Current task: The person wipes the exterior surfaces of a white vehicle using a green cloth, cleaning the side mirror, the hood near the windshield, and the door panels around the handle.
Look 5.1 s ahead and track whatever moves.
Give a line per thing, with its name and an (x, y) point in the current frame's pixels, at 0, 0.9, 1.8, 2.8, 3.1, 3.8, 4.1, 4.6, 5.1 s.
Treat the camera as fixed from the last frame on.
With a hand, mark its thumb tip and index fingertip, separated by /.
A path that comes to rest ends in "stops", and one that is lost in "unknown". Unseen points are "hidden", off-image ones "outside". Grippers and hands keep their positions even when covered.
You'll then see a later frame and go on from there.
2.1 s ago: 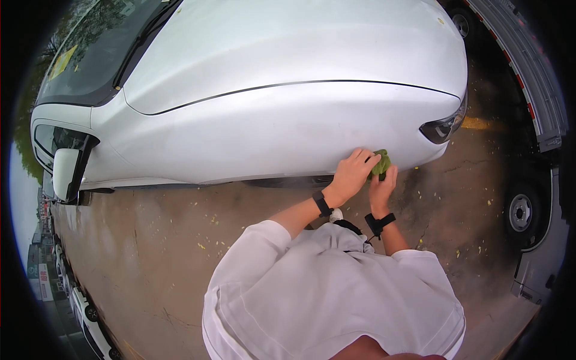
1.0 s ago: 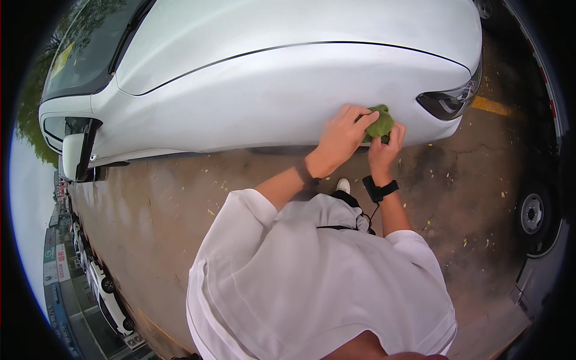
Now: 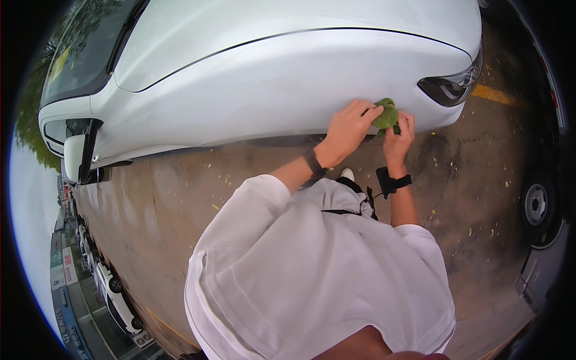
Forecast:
green cloth: (386, 114) (310, 89) (204, 127) (229, 93) (262, 120) (259, 107) (279, 134) (287, 99) (321, 129)
left hand: (369, 120)/(383, 107) (292, 103)/(295, 85) (201, 134)/(195, 124) (222, 105)/(215, 92) (252, 127)/(250, 115) (252, 119)/(248, 103) (268, 138)/(269, 126) (277, 110)/(278, 93) (302, 136)/(313, 122)
right hand: (393, 117)/(396, 108) (328, 94)/(319, 79) (219, 132)/(206, 122) (247, 97)/(232, 86) (278, 123)/(263, 109) (277, 112)/(262, 99) (295, 134)/(283, 122) (310, 108)/(298, 92) (330, 133)/(329, 119)

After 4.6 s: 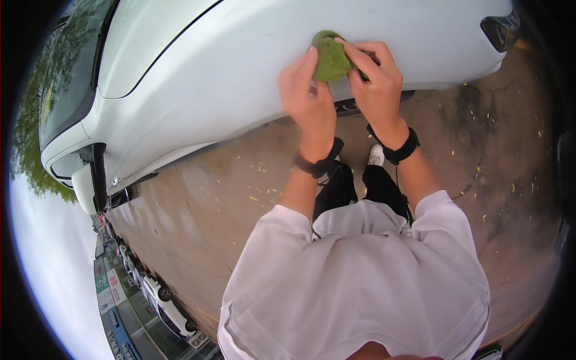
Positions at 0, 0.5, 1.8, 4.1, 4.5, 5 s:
green cloth: (330, 57) (375, 91) (428, 80) outside (280, 34) outside
left hand: (318, 74)/(319, 50) (353, 102)/(365, 83) (414, 87)/(429, 70) (457, 26)/outside (284, 59)/(271, 38) outside
right hand: (361, 65)/(344, 45) (384, 95)/(382, 77) (431, 83)/(434, 71) (463, 8)/outside (303, 45)/(280, 11) outside

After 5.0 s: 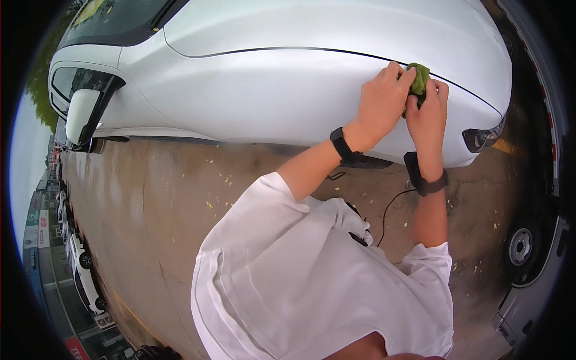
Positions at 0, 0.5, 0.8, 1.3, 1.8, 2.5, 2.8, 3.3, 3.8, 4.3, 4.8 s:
green cloth: (419, 81) (321, 89) (407, 103) (390, 107) (220, 54) (220, 100) (265, 80) (236, 94) (292, 103) (238, 130) (203, 111)
left hand: (400, 85)/(409, 69) (314, 99)/(313, 82) (392, 110)/(397, 96) (376, 116)/(381, 101) (221, 66)/(213, 56) (217, 108)/(211, 95) (248, 89)/(245, 73) (227, 100)/(226, 87) (275, 103)/(279, 91) (232, 147)/(225, 140) (204, 116)/(196, 106)
right hand: (411, 89)/(418, 73) (330, 101)/(325, 76) (402, 114)/(411, 96) (387, 115)/(395, 96) (228, 60)/(217, 40) (232, 107)/(221, 91) (272, 93)/(275, 77) (243, 101)/(240, 87) (295, 110)/(299, 99) (243, 138)/(241, 136) (211, 118)/(199, 103)

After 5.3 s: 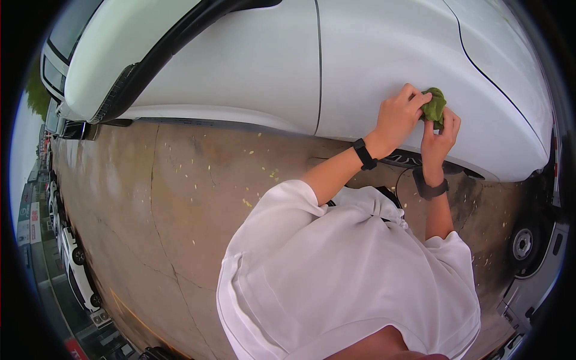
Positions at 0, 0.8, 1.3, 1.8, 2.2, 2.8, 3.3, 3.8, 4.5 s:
green cloth: (434, 105) (351, 122) (307, 102) (315, 115) (338, 93) (304, 76) (341, 113) (394, 63) (391, 17)
left hand: (416, 105)/(427, 95) (341, 126)/(340, 116) (302, 106)/(299, 95) (308, 117)/(308, 106) (322, 98)/(325, 83) (294, 82)/(295, 66) (329, 113)/(335, 101) (377, 63)/(384, 45) (384, 26)/(381, 6)
right hand: (427, 113)/(438, 100) (356, 135)/(356, 114) (310, 121)/(313, 99) (316, 124)/(321, 108) (338, 105)/(347, 89) (313, 91)/(315, 71) (343, 120)/(349, 107) (393, 74)/(404, 56) (401, 27)/(403, 8)

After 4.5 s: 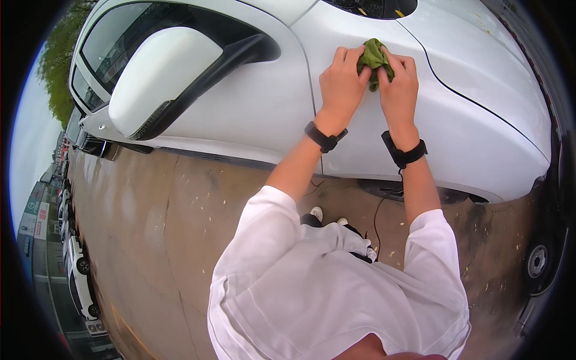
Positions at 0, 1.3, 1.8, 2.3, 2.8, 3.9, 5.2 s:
green cloth: (373, 58) (244, 95) (275, 59) (194, 117) (270, 79) (367, 99) (203, 103)
left hand: (369, 67)/(364, 50) (251, 108)/(234, 93) (280, 89)/(262, 65) (208, 125)/(181, 118) (269, 96)/(257, 74) (363, 117)/(354, 94) (208, 112)/(199, 101)
right hand: (383, 66)/(383, 48) (256, 97)/(246, 81) (285, 65)/(278, 46) (210, 114)/(188, 104) (281, 81)/(271, 63) (371, 106)/(368, 87) (206, 108)/(200, 98)

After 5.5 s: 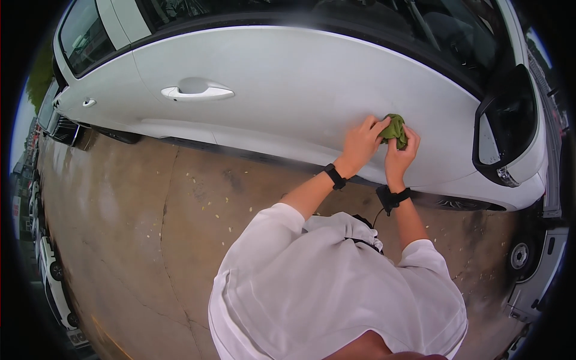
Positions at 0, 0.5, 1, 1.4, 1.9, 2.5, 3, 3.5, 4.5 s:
green cloth: (394, 130) (425, 81) (389, 49) (392, 51) (457, 86) (395, 47) (216, 25) (202, 62) (245, 128)
left hand: (379, 135)/(388, 117) (411, 92)/(417, 70) (380, 67)/(379, 44) (383, 64)/(382, 40) (443, 92)/(448, 73) (377, 60)/(377, 38) (218, 41)/(212, 27) (195, 72)/(195, 62) (232, 115)/(229, 112)
right hand: (393, 133)/(400, 122) (426, 87)/(434, 78) (391, 53)/(398, 41) (396, 57)/(403, 45) (451, 89)/(455, 88) (395, 53)/(401, 49) (220, 28)/(222, 14) (208, 64)/(205, 49) (273, 142)/(265, 128)

